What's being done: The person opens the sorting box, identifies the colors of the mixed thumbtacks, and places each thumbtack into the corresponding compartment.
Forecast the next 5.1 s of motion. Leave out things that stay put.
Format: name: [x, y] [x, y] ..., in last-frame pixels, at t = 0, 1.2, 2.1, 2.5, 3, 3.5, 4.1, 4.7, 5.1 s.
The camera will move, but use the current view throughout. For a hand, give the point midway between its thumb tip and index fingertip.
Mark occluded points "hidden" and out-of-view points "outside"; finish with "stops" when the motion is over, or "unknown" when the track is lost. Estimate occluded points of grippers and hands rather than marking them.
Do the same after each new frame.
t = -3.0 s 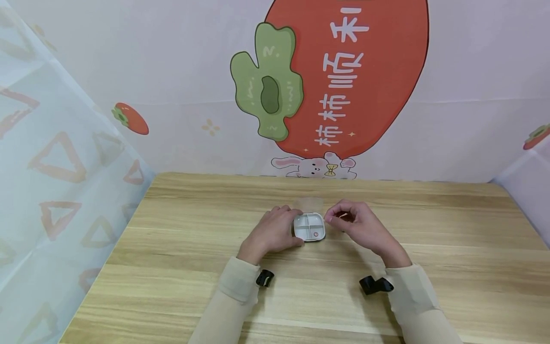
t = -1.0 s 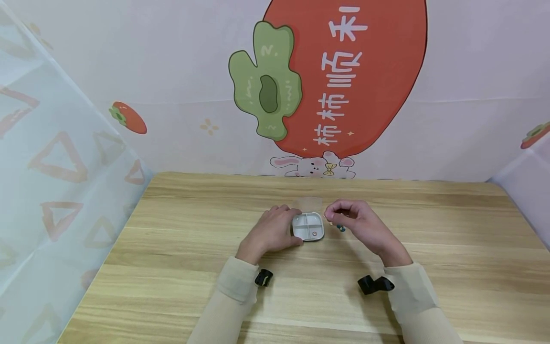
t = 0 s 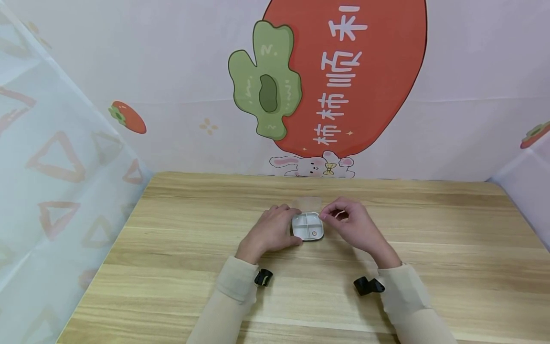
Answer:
pink thumbtack: [321, 216] [316, 223] stops
right hand: [318, 218] [314, 226] [314, 228] [313, 228] [313, 229] [313, 229] [313, 229] [318, 227] [329, 222]

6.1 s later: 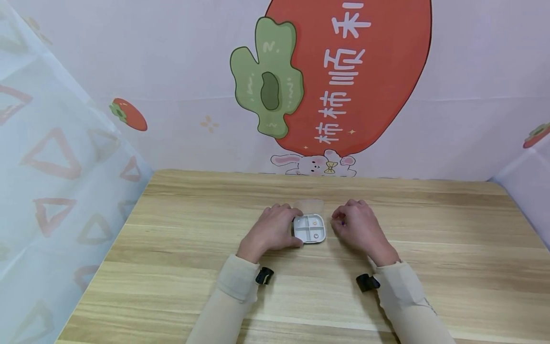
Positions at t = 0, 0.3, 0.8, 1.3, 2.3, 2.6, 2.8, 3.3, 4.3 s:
right hand: [330, 223] [329, 223] [328, 226] [328, 228] [326, 219] [322, 219] stops

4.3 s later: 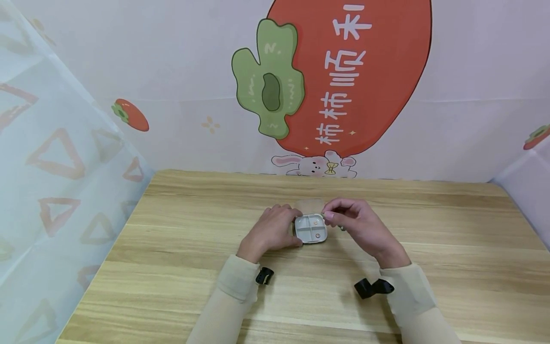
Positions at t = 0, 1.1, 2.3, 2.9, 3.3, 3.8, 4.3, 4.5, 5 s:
yellow thumbtack: [322, 213] [316, 217] [307, 231] stops
right hand: [320, 216] [314, 219] [305, 235] [304, 237] [304, 237] [305, 237] [305, 235] [307, 234] [318, 227]

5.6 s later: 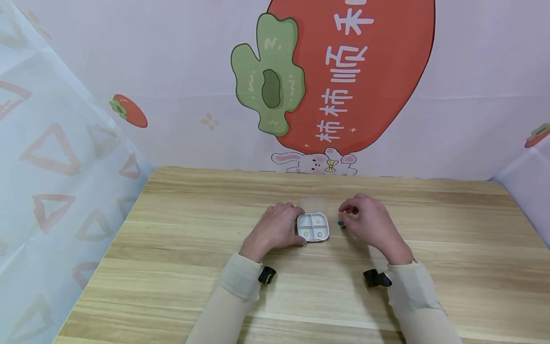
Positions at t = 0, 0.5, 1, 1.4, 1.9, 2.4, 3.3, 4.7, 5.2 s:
blue thumbtack: [340, 223] [340, 223] [340, 223] [340, 223] [340, 223] [340, 223] [329, 221] [325, 216] [319, 217]
right hand: [337, 217] [344, 221] [345, 227] [342, 229] [342, 230] [342, 228] [329, 224] [324, 219] [318, 220]

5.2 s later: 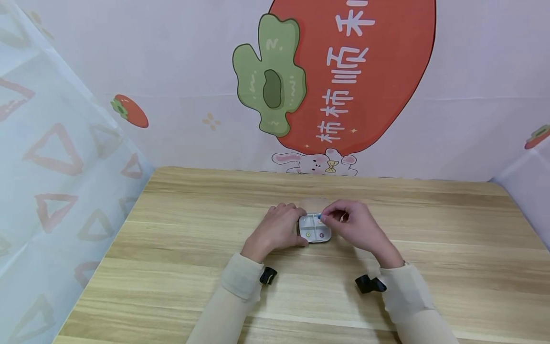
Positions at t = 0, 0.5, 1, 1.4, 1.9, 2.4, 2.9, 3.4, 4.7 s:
blue thumbtack: [320, 217] [313, 222] stops

